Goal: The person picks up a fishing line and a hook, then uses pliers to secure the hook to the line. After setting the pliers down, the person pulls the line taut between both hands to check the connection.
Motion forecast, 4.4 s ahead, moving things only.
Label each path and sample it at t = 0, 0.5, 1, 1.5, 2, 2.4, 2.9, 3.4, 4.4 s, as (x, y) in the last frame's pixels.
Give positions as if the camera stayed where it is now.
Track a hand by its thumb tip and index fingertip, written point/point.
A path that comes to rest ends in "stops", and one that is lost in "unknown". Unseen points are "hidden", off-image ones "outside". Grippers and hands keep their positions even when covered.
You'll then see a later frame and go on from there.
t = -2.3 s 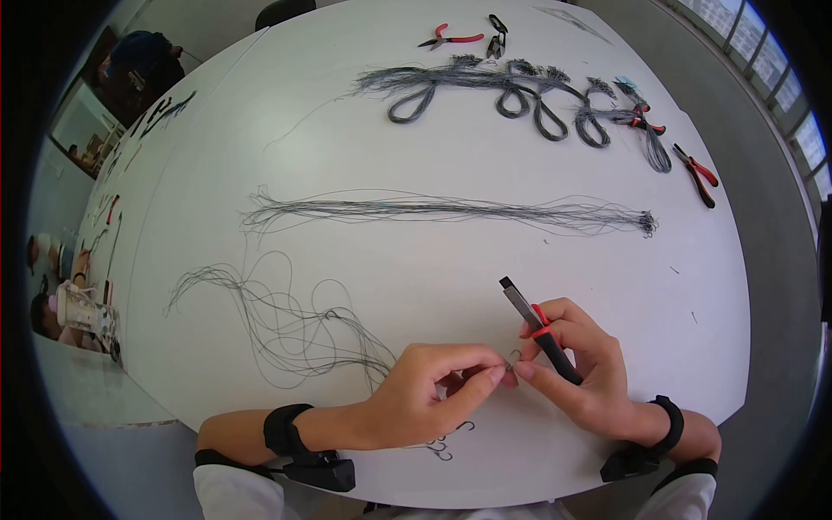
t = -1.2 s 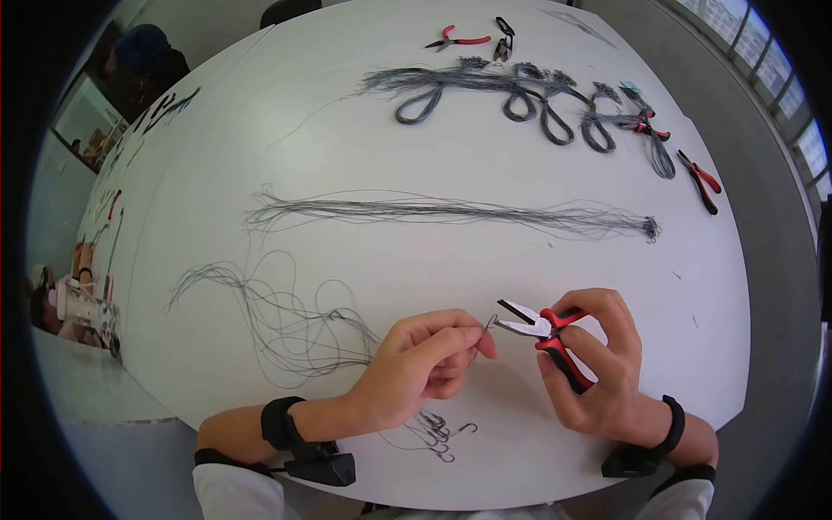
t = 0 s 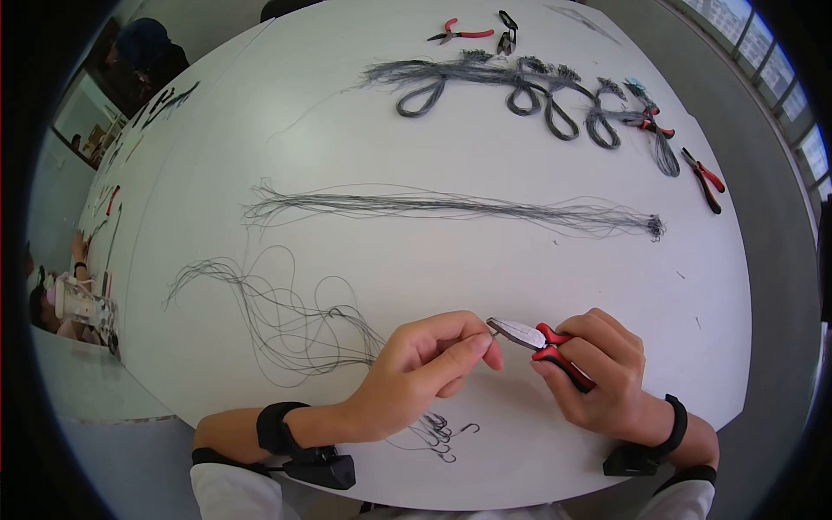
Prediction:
red and black flat-nose pliers: (546, 343) (546, 343) (544, 342) (537, 322) (530, 325) stops
fishing line with hook: (494, 334) (491, 333) (490, 330) (502, 343) (518, 387) (521, 392) (523, 384) (487, 289) (468, 198)
left hand: (483, 336)/(493, 365) (472, 333)/(477, 362) (470, 332)/(475, 360) (484, 356)/(489, 376) (495, 401)/(496, 413) (497, 393)/(501, 404) (497, 383)/(504, 392) (403, 263)/(440, 285) (256, 185)/(256, 192)
right hand: (538, 361)/(563, 358) (539, 359)/(563, 356) (536, 361)/(560, 358) (543, 348)/(557, 331) (538, 384)/(542, 381) (536, 388)/(536, 385) (535, 390)/(530, 386) (616, 315)/(614, 319) (675, 222)/(672, 227)

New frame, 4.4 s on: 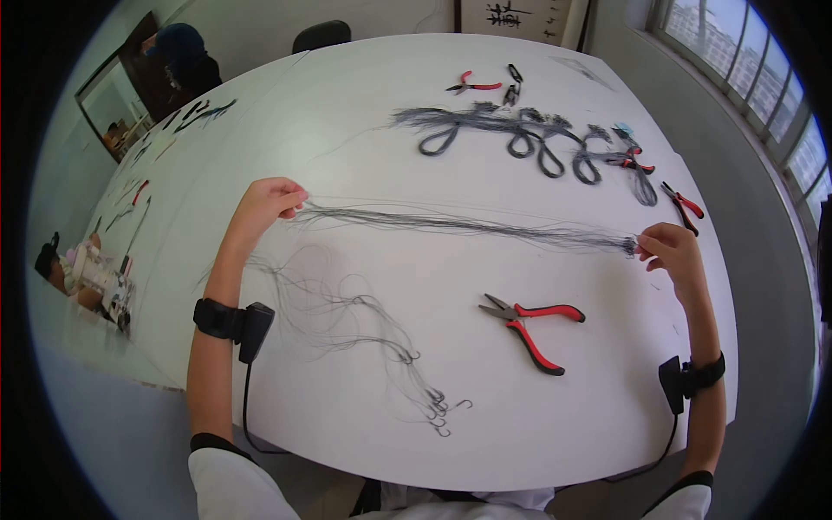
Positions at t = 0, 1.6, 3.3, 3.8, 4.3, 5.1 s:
left hand: (304, 192)/(302, 199) (296, 175)/(305, 168) outside (389, 346)/(401, 334) (438, 358)/(442, 348) (456, 360)/(454, 350)
right hand: (642, 236)/(640, 242) (638, 233)/(638, 233) (617, 240)/(616, 241) (576, 282)/(578, 286) (549, 317)/(549, 313) (499, 366)/(495, 356)

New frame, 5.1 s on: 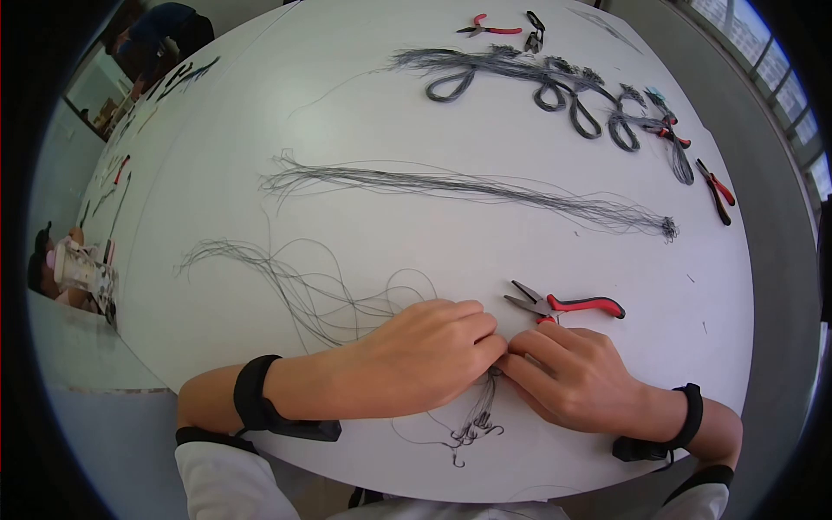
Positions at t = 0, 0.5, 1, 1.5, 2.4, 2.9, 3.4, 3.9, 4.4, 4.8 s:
fishing line with hook: (499, 364) (500, 368) (502, 372) (510, 374) (546, 356) (537, 367) (556, 358) (542, 374) (538, 358) (533, 372)
loose bunch of hooked fishing lines: (345, 309) (342, 310) (339, 312) (337, 313) (320, 306) (348, 318) stops
right hand: (528, 375)/(526, 365) (529, 386)/(524, 375) (537, 385)/(527, 375) (548, 383)/(542, 376) (575, 355)/(576, 352) (570, 367)/(572, 364) (585, 363)/(588, 357) (573, 374)/(575, 370) (556, 374)/(555, 363) (567, 370)/(564, 363)

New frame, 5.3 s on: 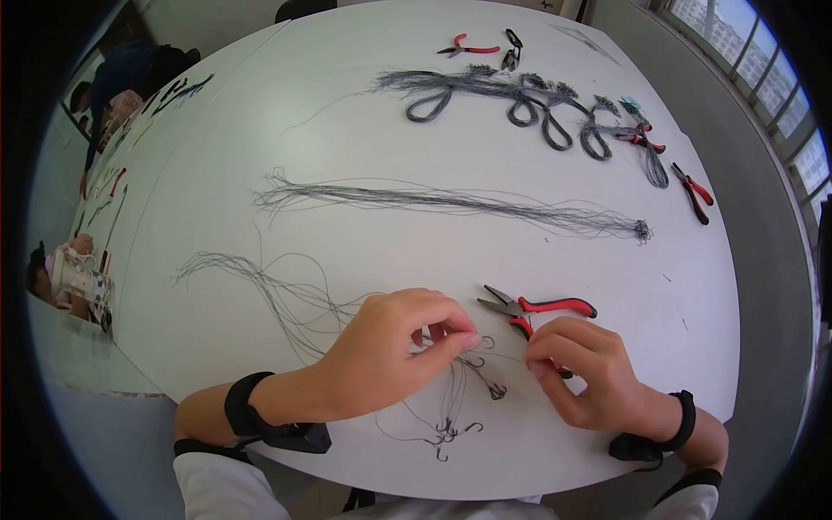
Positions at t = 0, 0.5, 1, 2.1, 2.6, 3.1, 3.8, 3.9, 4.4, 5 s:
fishing line with hook: (486, 342) (495, 341) (528, 372) (537, 333) (531, 325) (536, 353) (548, 345) (546, 346) (543, 352) (539, 344)
left hand: (467, 343)/(467, 340) (473, 345)/(478, 339) (510, 382)/(517, 372) (522, 330)/(545, 338) (509, 310)/(548, 346) (517, 356)/(533, 352) (529, 350)/(539, 366) (529, 349)/(540, 366) (528, 352)/(535, 368) (519, 345)/(532, 355)
right hand: (541, 367)/(536, 360) (533, 383)/(547, 380) (528, 387)/(542, 357) (561, 373)/(558, 373) (562, 350)/(560, 344) (560, 361)/(554, 354) (558, 356)/(552, 345) (556, 354)/(550, 344) (555, 351)/(552, 345) (560, 342)/(556, 329)

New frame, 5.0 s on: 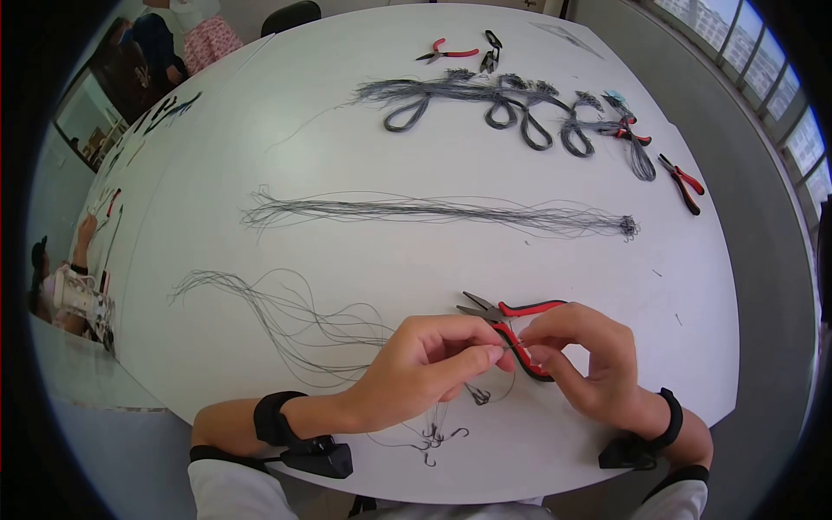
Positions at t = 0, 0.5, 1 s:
fishing line with hook: (514, 350) (513, 358) (514, 368)
left hand: (492, 352)/(507, 361) (494, 364)/(504, 369) (493, 372)/(500, 376)
right hand: (536, 347)/(530, 334) (527, 358)/(526, 350) (524, 371)/(525, 366)

